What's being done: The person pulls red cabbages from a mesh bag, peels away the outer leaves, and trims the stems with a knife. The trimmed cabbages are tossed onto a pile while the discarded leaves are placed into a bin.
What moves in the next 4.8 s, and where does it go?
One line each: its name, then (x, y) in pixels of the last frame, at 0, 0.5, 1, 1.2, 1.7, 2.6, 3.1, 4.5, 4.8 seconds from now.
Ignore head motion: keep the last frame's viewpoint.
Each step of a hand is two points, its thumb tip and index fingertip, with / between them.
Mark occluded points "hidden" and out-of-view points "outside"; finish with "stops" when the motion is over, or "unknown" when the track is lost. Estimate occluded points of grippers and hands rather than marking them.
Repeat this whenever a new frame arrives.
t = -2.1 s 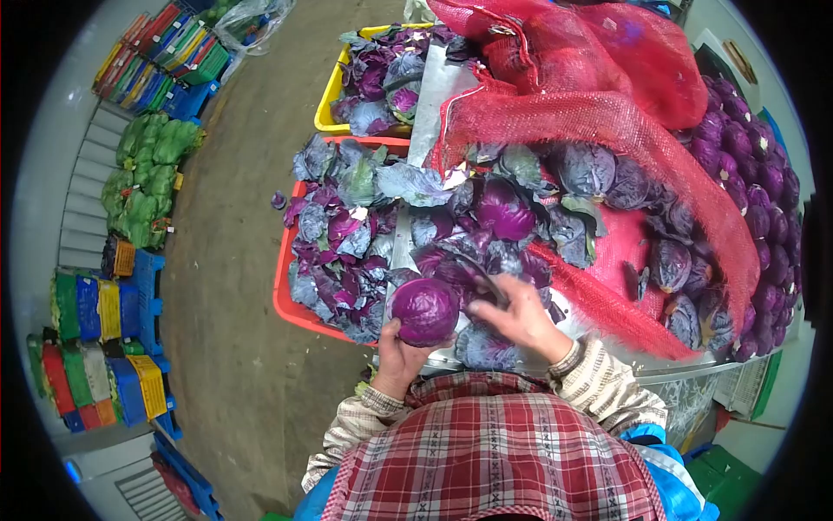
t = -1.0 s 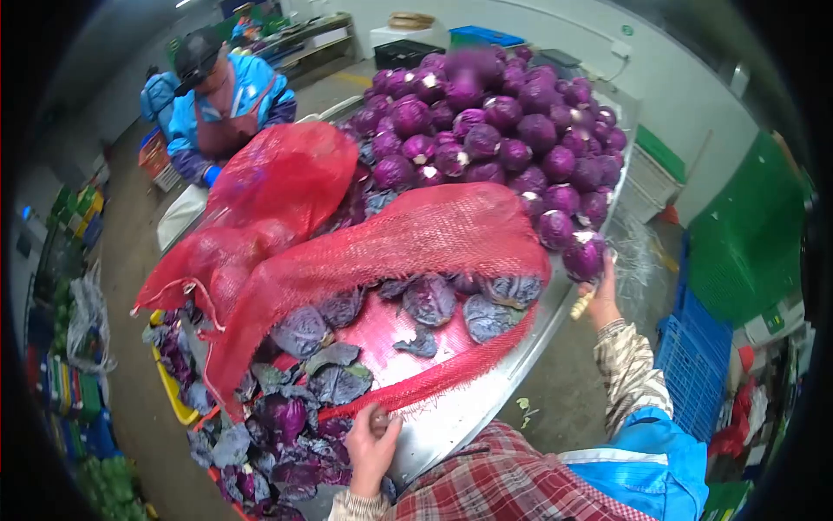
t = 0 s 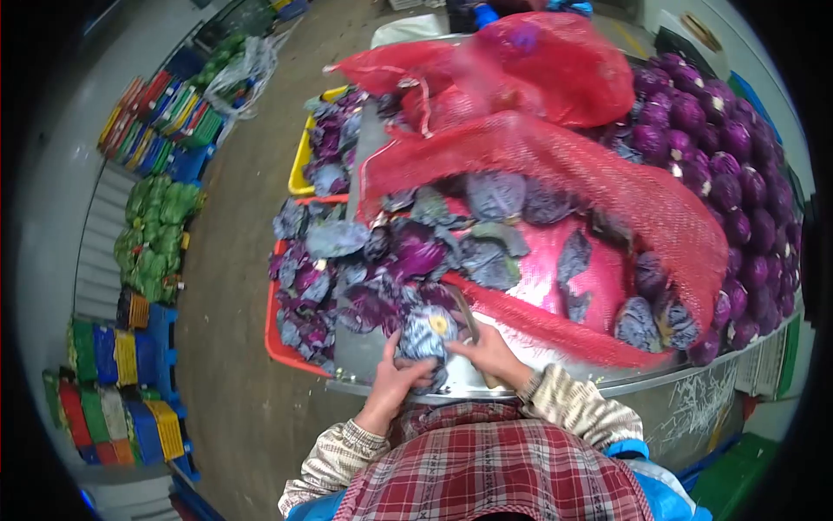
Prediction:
red cabbage head: (427, 333) (400, 321) (415, 306) (414, 304) (366, 346) (383, 352) (381, 348) (367, 352) (370, 349)
curved knife: (467, 317) (424, 318) (393, 291) (381, 280) (353, 253) (389, 308) (382, 329) (371, 335) (379, 344)
left hand: (428, 352)/(408, 331) (417, 338)/(373, 303) (429, 327)/(391, 298) (429, 328)/(394, 296) (365, 368)/(339, 325) (365, 336)/(352, 333) (391, 370)/(362, 332) (386, 370)/(342, 336) (386, 363)/(341, 334)
right hand: (446, 348)/(454, 315) (432, 340)/(426, 313) (444, 319)/(448, 310) (442, 308)/(447, 297) (357, 273)/(369, 266) (383, 329)/(391, 324) (385, 346)/(387, 326) (369, 357)/(375, 336) (384, 346)/(384, 336)

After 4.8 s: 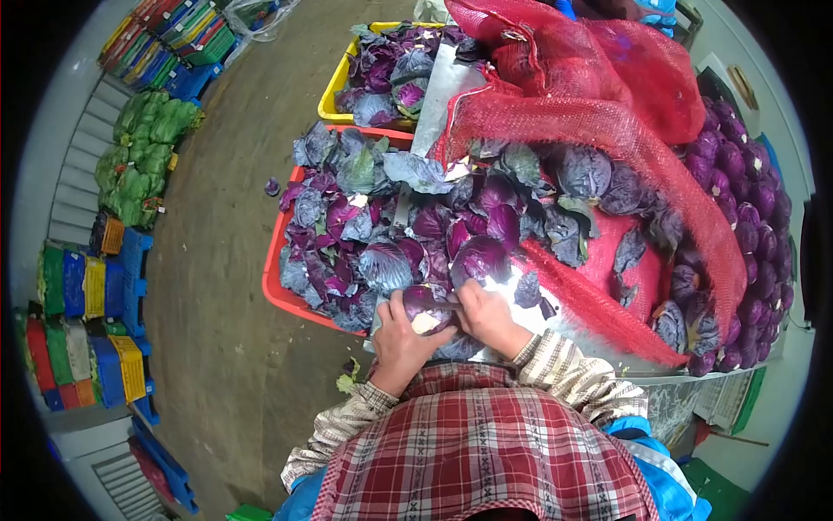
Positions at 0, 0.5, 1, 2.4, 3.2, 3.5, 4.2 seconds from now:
red cabbage head: (426, 310) (426, 309) (425, 315) (403, 292) (415, 288) (419, 289) (418, 294)
curved knife: (446, 306) (452, 281) (446, 283) (432, 261) (437, 281) (428, 286) (445, 244)
left hand: (448, 329)/(400, 290) (449, 330)/(399, 288) (441, 325)/(407, 294) (421, 305)/(381, 280) (437, 318)/(396, 266) (436, 316)/(396, 265) (440, 320)/(385, 280)
right hand: (451, 309)/(455, 297) (464, 285)/(468, 275) (440, 305)/(444, 289) (433, 287)/(436, 266) (439, 302)/(446, 268) (437, 302)/(448, 267) (445, 264)/(452, 256)

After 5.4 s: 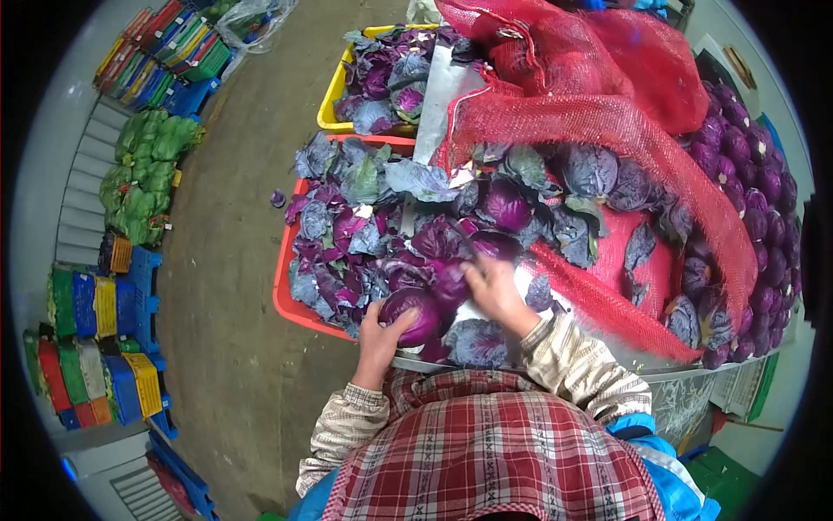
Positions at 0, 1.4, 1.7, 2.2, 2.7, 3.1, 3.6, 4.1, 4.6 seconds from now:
red cabbage head: (410, 317) (425, 310) (423, 311) (440, 310) (431, 301) (431, 298) (423, 306) (430, 307) (416, 307)
curved knife: (469, 249) (475, 301) (496, 281) (487, 300) (437, 304) (426, 262) (440, 287) (428, 270) (428, 287)
left hand: (416, 317)/(391, 299) (376, 287)/(425, 280) (372, 291)/(420, 280) (446, 319)/(420, 292) (456, 325)/(404, 281) (459, 318)/(413, 276) (447, 326)/(394, 288) (459, 328)/(402, 290) (433, 319)/(398, 286)
right hand: (464, 267)/(470, 269) (457, 320)/(457, 281) (462, 322)/(462, 282) (465, 335)/(473, 321) (447, 314)/(453, 273) (434, 280)/(448, 264) (445, 312)/(454, 284) (435, 292)/(452, 284) (442, 294)/(451, 292)

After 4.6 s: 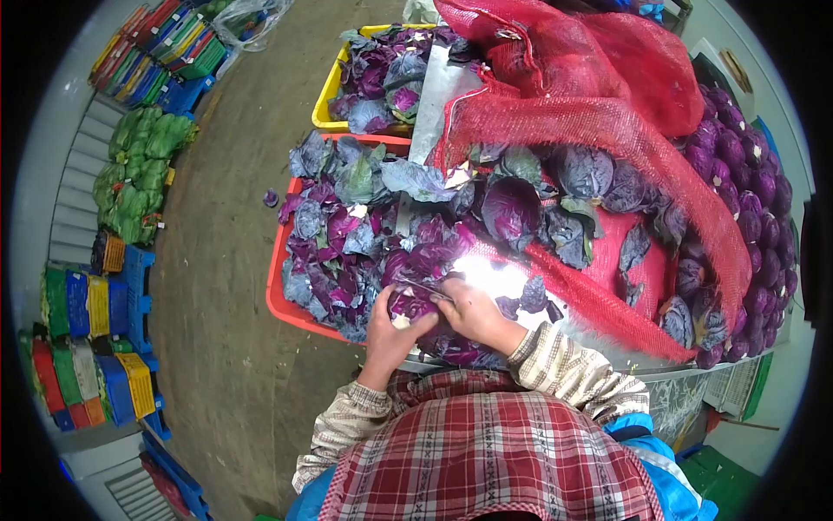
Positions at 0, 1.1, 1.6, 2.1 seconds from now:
red cabbage head: (411, 307) (432, 318) (430, 309) (436, 310)
curved knife: (423, 288) (504, 250) (437, 327) (437, 340)
left hand: (429, 320)/(393, 286) (438, 348)/(425, 293) (450, 339)/(415, 286) (455, 338)/(419, 286)
right hand: (438, 294)/(446, 292) (492, 270)/(502, 261) (460, 323)/(452, 304) (465, 326)/(466, 311)

